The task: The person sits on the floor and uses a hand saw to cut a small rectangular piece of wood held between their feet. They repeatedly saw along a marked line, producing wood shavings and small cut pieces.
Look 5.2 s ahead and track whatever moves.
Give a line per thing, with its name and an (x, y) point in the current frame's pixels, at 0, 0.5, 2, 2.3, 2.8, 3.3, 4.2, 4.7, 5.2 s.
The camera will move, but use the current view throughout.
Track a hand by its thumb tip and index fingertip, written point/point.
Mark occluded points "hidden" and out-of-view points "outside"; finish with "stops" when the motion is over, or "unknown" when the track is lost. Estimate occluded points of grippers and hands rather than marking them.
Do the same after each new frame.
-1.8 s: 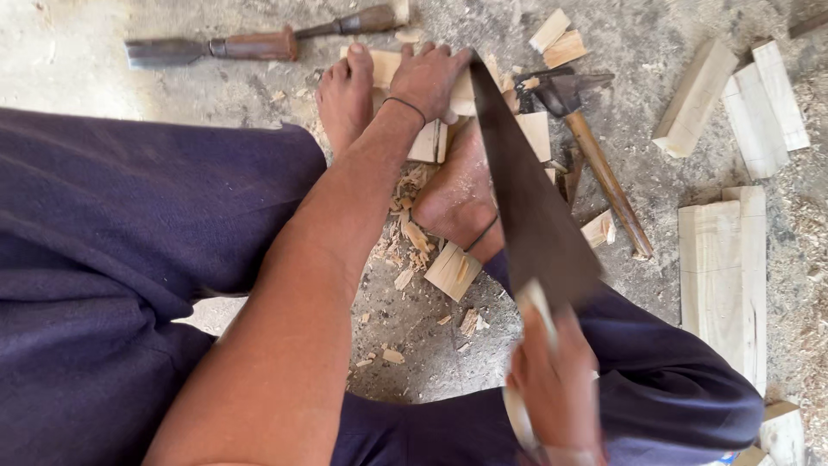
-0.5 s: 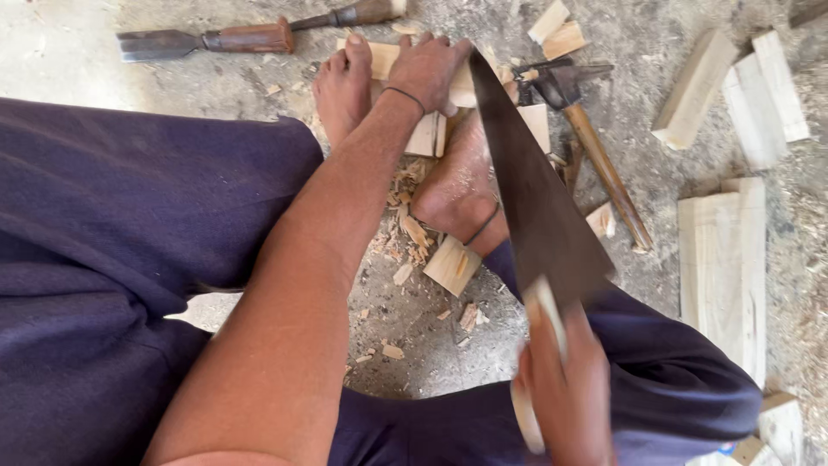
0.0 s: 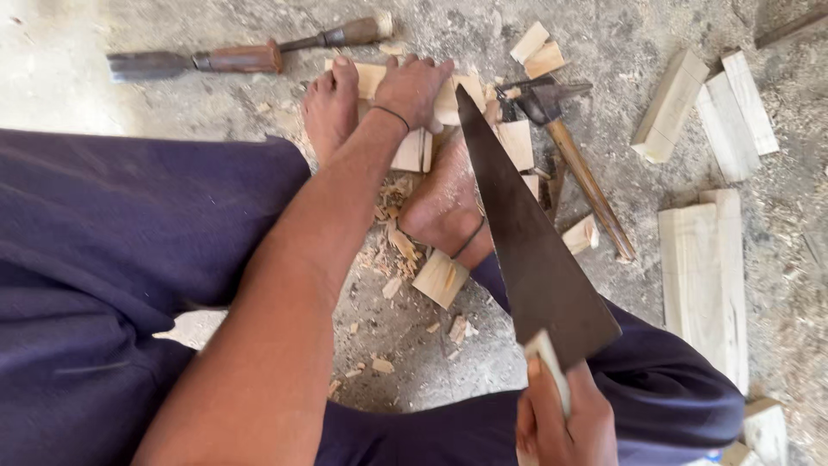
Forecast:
hand saw with white handle: (538, 272) (527, 258) (497, 171) (528, 246) (548, 277) (522, 256) (566, 262) (560, 263) (538, 259)
left hand: (431, 134)/(445, 73) (434, 133)/(446, 74) (434, 133)/(448, 63) (433, 132)/(447, 68) (434, 138)/(447, 72) (431, 132)/(443, 75) (418, 91)/(435, 70) (419, 105)/(434, 75) (434, 124)/(425, 58)
right hand: (533, 364)/(529, 339) (518, 348)/(509, 341) (491, 224)/(491, 238) (516, 322)/(513, 329) (534, 366)/(531, 358) (508, 335)/(504, 337) (554, 357)/(546, 334) (551, 357)/(541, 337) (524, 351)/(520, 337)

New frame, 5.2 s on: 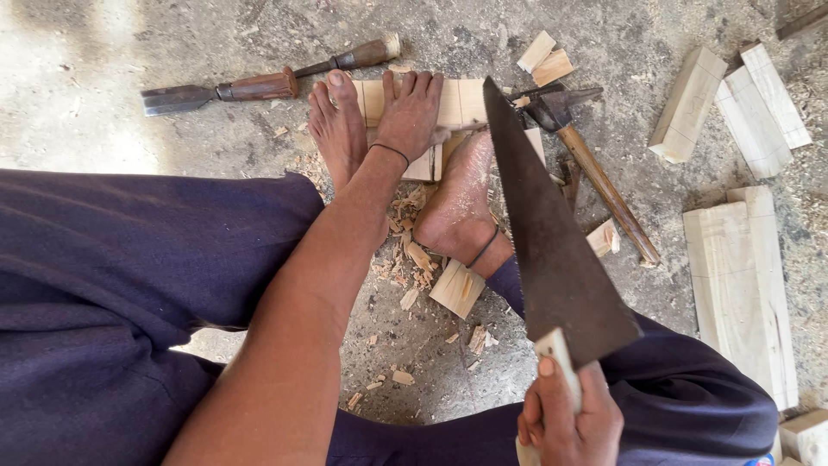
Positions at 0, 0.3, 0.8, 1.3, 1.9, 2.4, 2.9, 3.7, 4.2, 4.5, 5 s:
hand saw with white handle: (555, 265) (533, 253) (553, 253) (529, 224) (546, 248) (523, 200) (518, 181) (580, 301) (569, 276) (544, 243) (529, 228)
left hand: (447, 136)/(436, 74) (449, 145)/(441, 83) (450, 158)/(440, 85) (445, 148)/(441, 91) (447, 146)/(444, 91) (443, 144)/(441, 95) (444, 145)/(442, 95) (443, 145)/(440, 94) (444, 120)/(436, 103) (442, 116)/(437, 94) (443, 152)/(446, 77)
right hand: (545, 360)/(541, 346) (524, 341)/(518, 331) (555, 346)/(543, 344) (528, 308)/(519, 308) (552, 345)/(542, 336) (524, 276)/(528, 279) (513, 249)/(515, 267) (574, 398)/(584, 365) (568, 377)/(577, 354) (543, 332)/(537, 314) (527, 313)/(517, 308)

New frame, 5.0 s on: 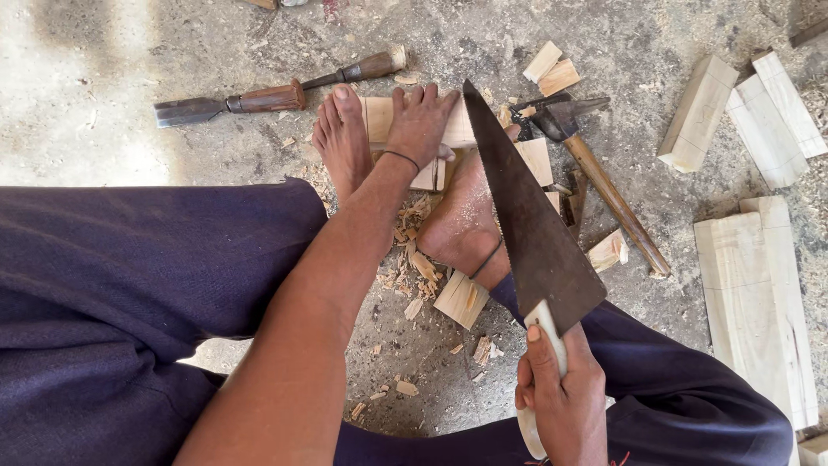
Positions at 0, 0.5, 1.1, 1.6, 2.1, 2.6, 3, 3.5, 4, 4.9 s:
hand saw with white handle: (536, 241) (542, 237) (541, 238) (539, 237) (534, 233) (523, 234) (515, 236) (519, 238) (513, 239) (502, 249)
right hand: (533, 327)/(524, 322) (536, 322)/(525, 318) (533, 319)/(525, 310) (533, 318)/(522, 318) (526, 313)/(516, 309) (513, 313)/(507, 299) (505, 309)/(507, 290) (505, 309)/(505, 296) (501, 310)/(507, 290) (492, 311)/(513, 279)

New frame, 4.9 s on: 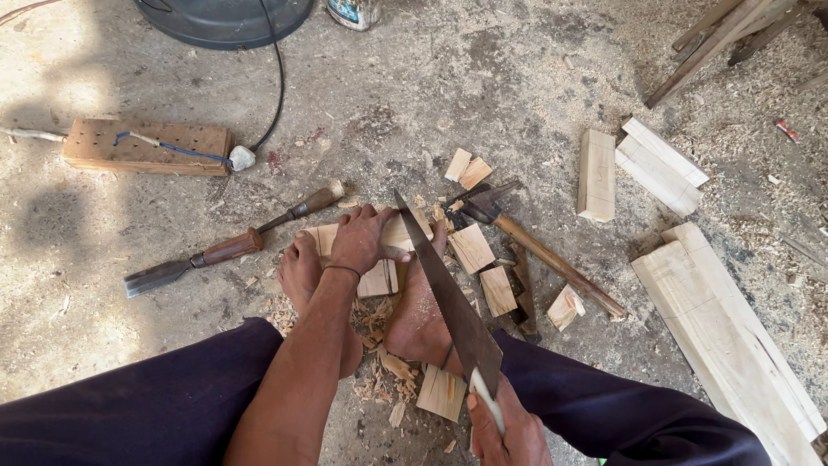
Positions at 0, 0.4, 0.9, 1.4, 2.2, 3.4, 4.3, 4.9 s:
hand saw with white handle: (467, 330) (469, 321) (488, 313) (480, 324) (448, 266) (463, 284) (450, 261) (447, 256)
right hand: (472, 393)/(485, 356) (475, 392)/(480, 366) (494, 393)/(485, 393) (490, 395)/(482, 397) (453, 316)/(453, 326) (476, 351)/(471, 355) (457, 313)/(458, 320) (456, 309)/(453, 316)

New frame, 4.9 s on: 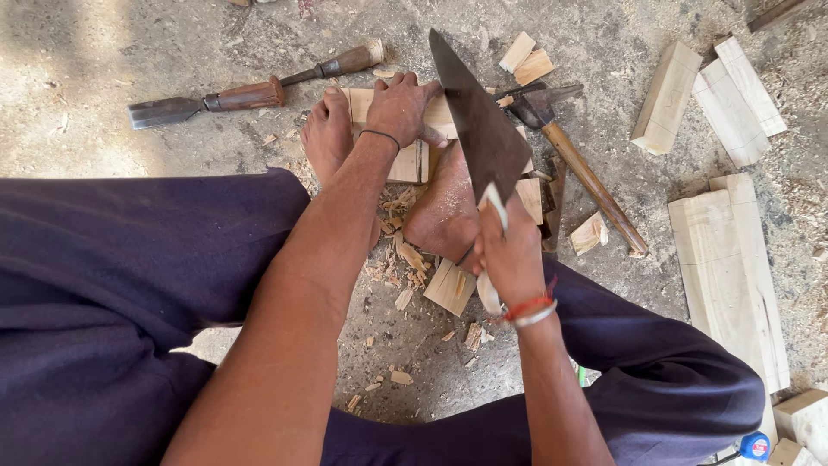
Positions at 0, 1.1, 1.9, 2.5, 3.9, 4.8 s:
hand saw with white handle: (490, 146) (493, 157) (526, 244) (532, 253) (491, 151) (530, 244)
right hand: (486, 206)/(481, 214) (482, 211)/(482, 220) (517, 329)/(514, 328) (525, 340)/(517, 330) (485, 219)/(481, 232) (524, 321)/(522, 316)

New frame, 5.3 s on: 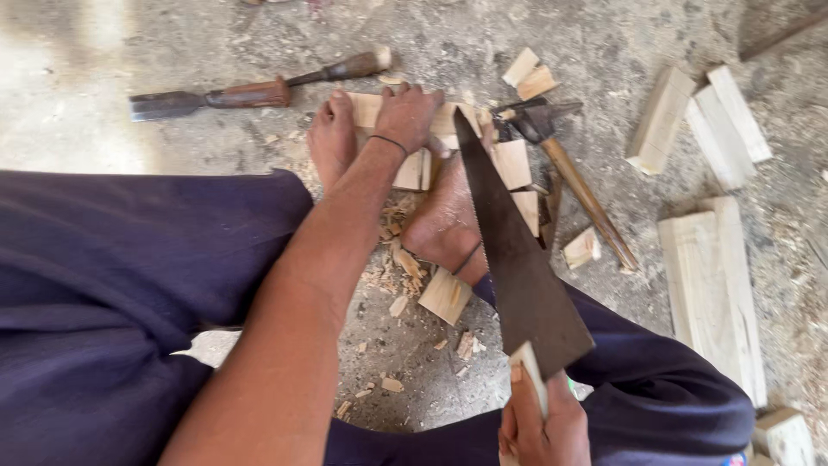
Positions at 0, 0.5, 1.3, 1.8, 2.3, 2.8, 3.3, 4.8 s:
hand saw with white handle: (524, 285) (508, 226) (498, 188) (490, 160) (489, 159) (491, 156) (492, 168) (535, 270)
right hand: (515, 369)/(512, 348) (509, 299)/(500, 304) (496, 262)/(492, 273) (486, 233)/(480, 244) (488, 227)/(482, 241) (489, 224)/(484, 241) (488, 236)/(485, 235) (526, 339)/(526, 319)

